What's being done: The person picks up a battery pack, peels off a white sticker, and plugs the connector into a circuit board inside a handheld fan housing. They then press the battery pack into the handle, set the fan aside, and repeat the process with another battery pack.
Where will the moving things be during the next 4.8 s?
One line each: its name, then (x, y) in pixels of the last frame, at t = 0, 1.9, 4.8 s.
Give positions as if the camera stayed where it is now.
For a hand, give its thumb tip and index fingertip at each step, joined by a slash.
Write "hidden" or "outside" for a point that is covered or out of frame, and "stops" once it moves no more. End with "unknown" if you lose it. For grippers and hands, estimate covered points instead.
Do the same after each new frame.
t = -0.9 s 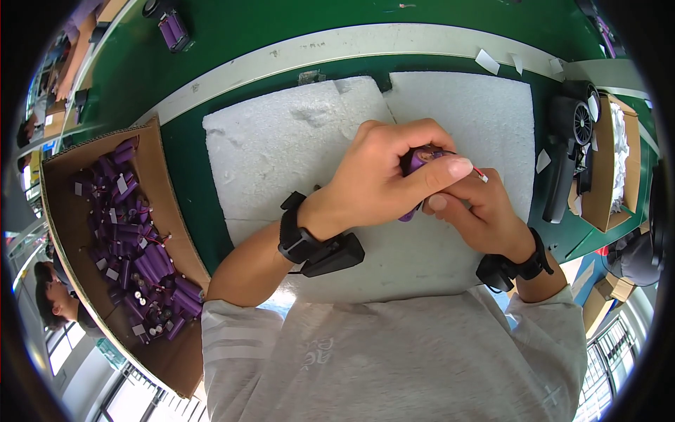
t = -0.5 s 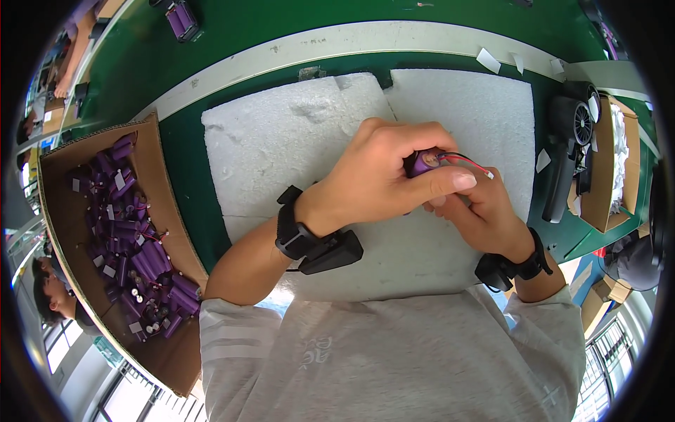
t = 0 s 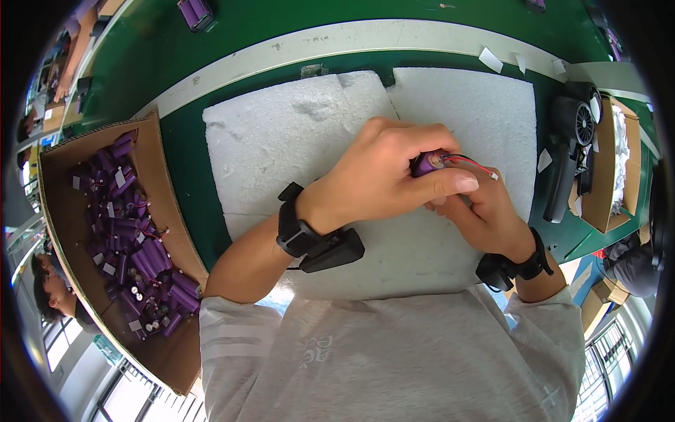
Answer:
right hand: (440, 193)/(440, 200) (428, 200)/(426, 192) (434, 193)/(429, 197)

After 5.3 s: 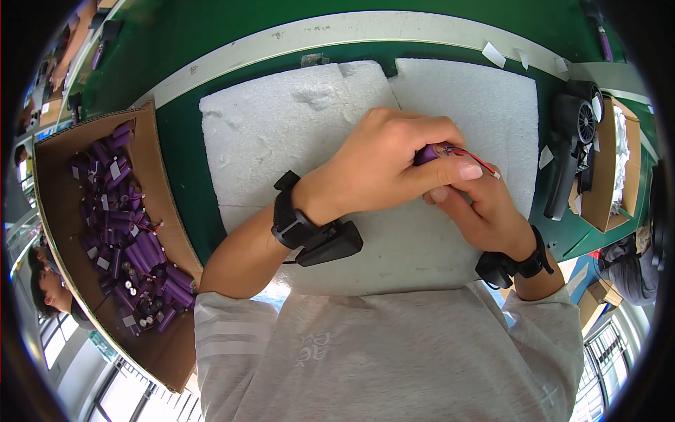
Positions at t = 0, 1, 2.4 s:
left hand: (469, 175)/(458, 154) (469, 196)/(456, 157) unknown
right hand: (430, 194)/(425, 182) (447, 195)/(444, 190) (443, 188)/(441, 184)

